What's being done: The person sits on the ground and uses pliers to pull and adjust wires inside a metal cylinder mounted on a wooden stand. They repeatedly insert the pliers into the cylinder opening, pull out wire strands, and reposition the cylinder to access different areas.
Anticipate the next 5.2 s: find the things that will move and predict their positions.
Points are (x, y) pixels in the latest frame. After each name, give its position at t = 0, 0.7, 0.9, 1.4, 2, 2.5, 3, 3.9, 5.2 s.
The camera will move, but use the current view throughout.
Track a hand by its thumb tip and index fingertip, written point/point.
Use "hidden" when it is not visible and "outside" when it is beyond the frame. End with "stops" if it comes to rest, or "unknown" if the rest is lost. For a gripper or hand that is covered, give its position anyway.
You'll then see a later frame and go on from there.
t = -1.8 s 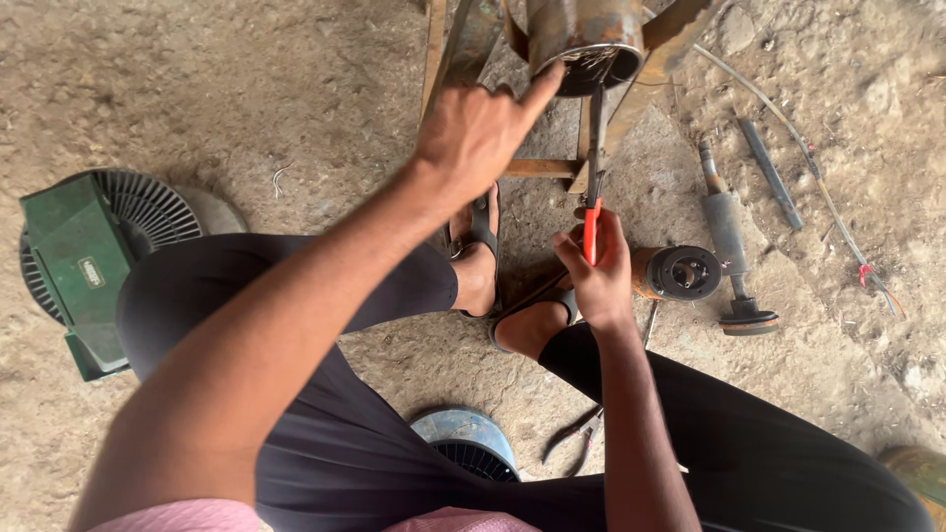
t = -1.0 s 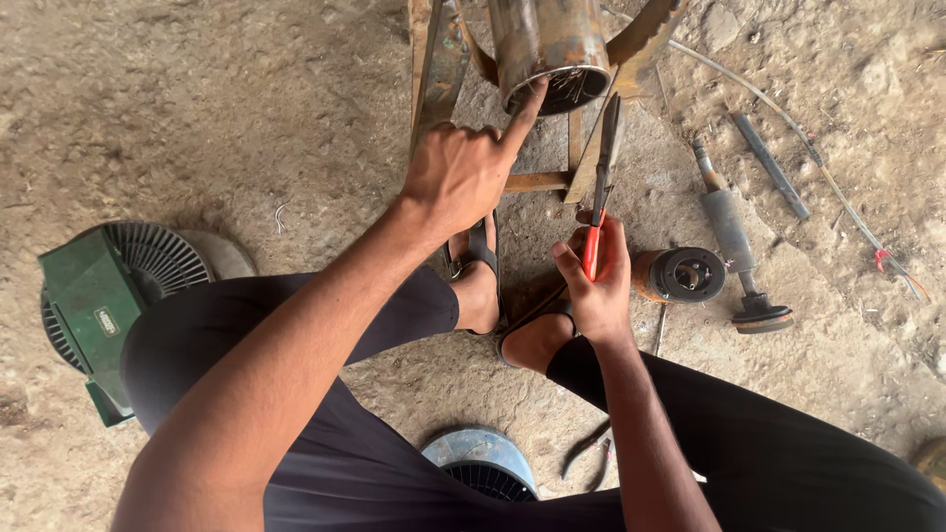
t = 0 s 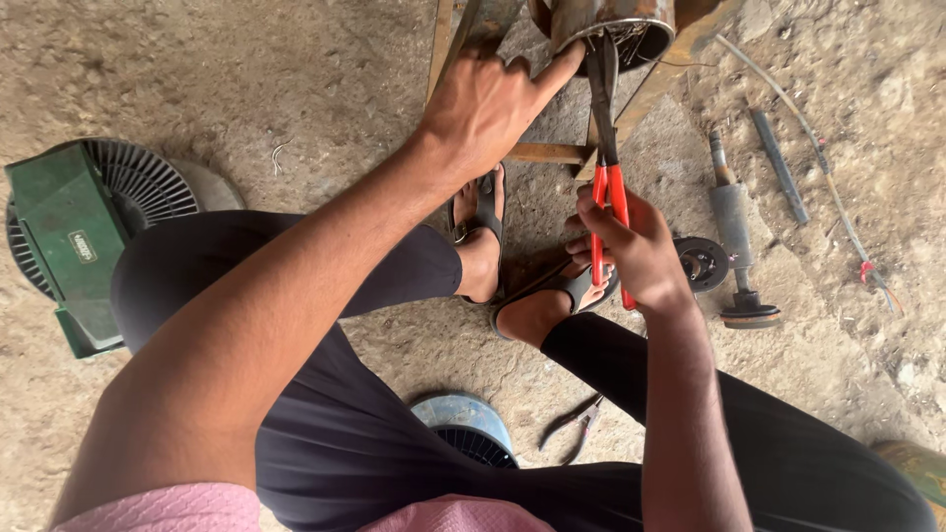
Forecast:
red-handled cutting pliers: (609, 163) (599, 141) (594, 140) (593, 135) (592, 133) (596, 139) (593, 139) (598, 149) (595, 158)
left hand: (502, 89)/(568, 36) (507, 94)/(568, 36) (500, 100)/(563, 36) (501, 104)/(567, 35) (503, 97)/(569, 33) (502, 103)/(569, 34) (507, 105)/(569, 37) (518, 99)/(570, 31) (521, 90)/(565, 21)
right hand: (586, 200)/(580, 201) (566, 183)/(567, 173) (559, 188)/(566, 170) (555, 189)/(564, 164) (556, 190)/(561, 158) (561, 189)/(564, 163) (556, 191)/(559, 163) (564, 200)/(560, 165) (559, 211)/(561, 178)

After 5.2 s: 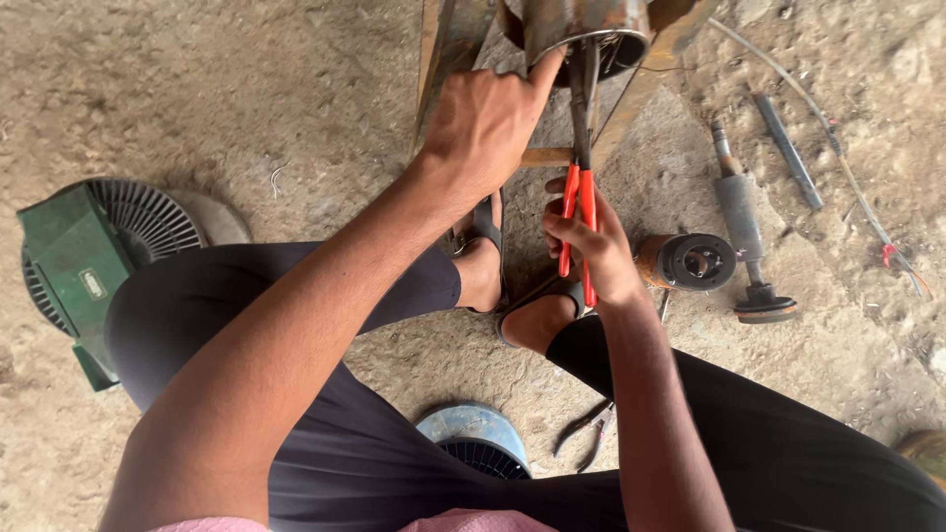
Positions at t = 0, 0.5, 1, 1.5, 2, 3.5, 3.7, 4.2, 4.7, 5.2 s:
red-handled cutting pliers: (581, 167) (591, 205) (598, 205) hidden hidden (610, 250) (605, 248) (607, 236) (603, 246) (614, 254)
left hand: (503, 101)/(541, 30) (497, 113)/(539, 43) (493, 120)/(536, 52) (474, 100)/(539, 41) (484, 123)/(538, 45) (718, 130)/(602, 38) (754, 124)/(614, 38) (694, 119)/(593, 23) (684, 99)/(588, 44) (700, 128)/(610, 33)
right hand: (548, 223)/(549, 188) (551, 255)/(558, 220) (562, 258)/(567, 225) unknown

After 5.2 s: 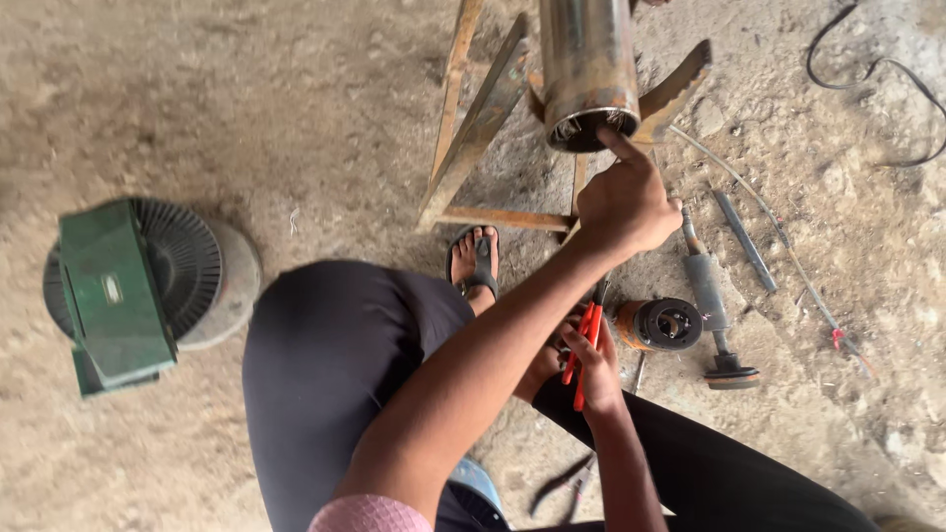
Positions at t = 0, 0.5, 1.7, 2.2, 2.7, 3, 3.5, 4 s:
red-handled cutting pliers: (596, 306) (616, 297) (582, 184) (585, 179) (589, 169) (597, 187) stops
left hand: (666, 204)/(597, 128) (609, 198)/(573, 130) (554, 230)/(524, 206) (533, 251)/(570, 252) (542, 247)/(562, 245) (525, 253)/(547, 253) (517, 234)/(548, 236) (518, 217)/(555, 215)
right hand: (567, 329)/(569, 305) (584, 321)/(596, 291) (579, 188)/(563, 187) (584, 185)/(573, 201) (610, 208)/(593, 209) (595, 242)/(586, 236) (586, 250)/(586, 240) (578, 236)/(582, 242)

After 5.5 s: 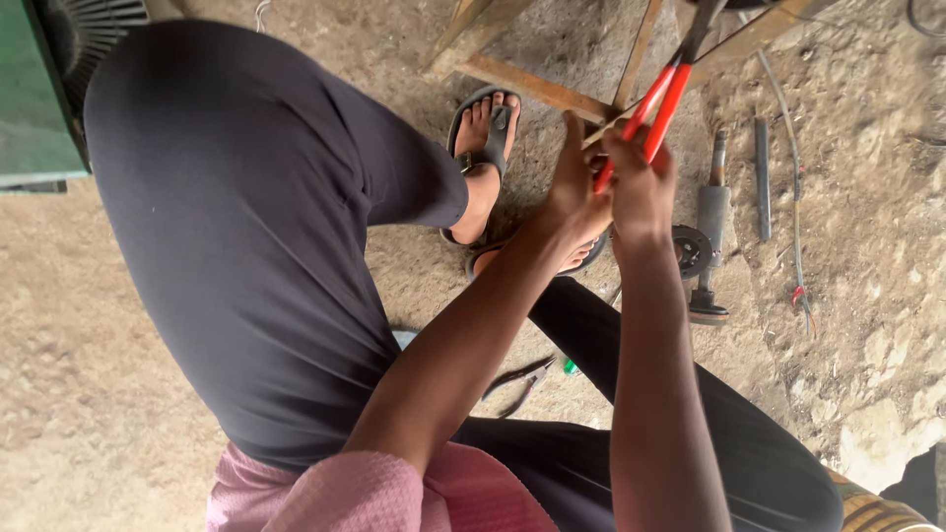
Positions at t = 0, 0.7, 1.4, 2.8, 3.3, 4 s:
red-handled cutting pliers: (680, 66) (681, 76) (678, 66) (625, 81) (661, 64) (647, 89)
left hand: (559, 113)/(624, 137) (590, 116)/(644, 167) (552, 119)/(620, 136) (489, 109)/(530, 107) (516, 93)/(568, 108) (573, 85)/(564, 56)
right hand: (610, 141)/(602, 140) (626, 146)/(628, 152) (625, 146)/(610, 137) (565, 150)/(567, 141) (608, 135)/(595, 117) (591, 166)/(581, 140)

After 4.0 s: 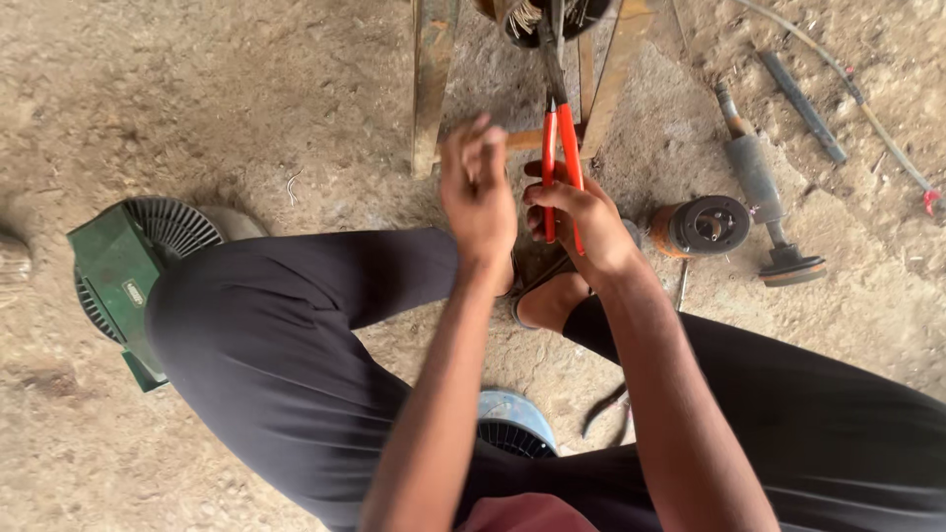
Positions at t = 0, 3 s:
red-handled cutting pliers: (559, 106) (542, 204)
left hand: (494, 134)/(483, 115) (522, 71)/outside
right hand: (540, 191)/(529, 172) (448, 228)/(455, 216)

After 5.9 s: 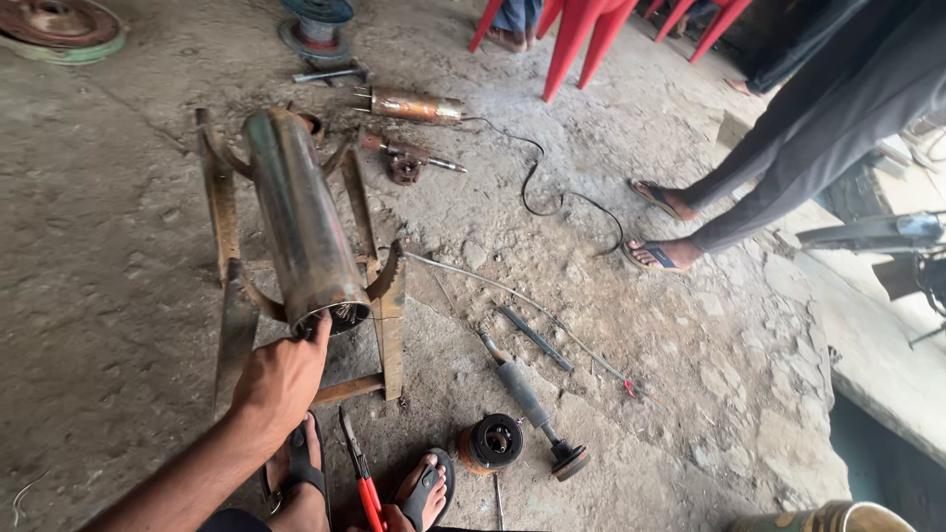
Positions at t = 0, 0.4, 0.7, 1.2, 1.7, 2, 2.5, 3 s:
red-handled cutting pliers: (365, 479) (363, 475) (369, 471) stops
left hand: (288, 363)/(315, 308) (288, 356)/(317, 303) (284, 356)/(318, 300) (305, 333)/(328, 297) (268, 358)/(318, 299) (288, 361)/(315, 300) (341, 353)/(313, 297) (356, 342)/(324, 282)
right hand: (338, 517)/(348, 503) (347, 511)/(357, 497) (355, 523)/(364, 507) (367, 510)/(377, 510) (373, 517)/(378, 519) (368, 524)/(375, 523) stops

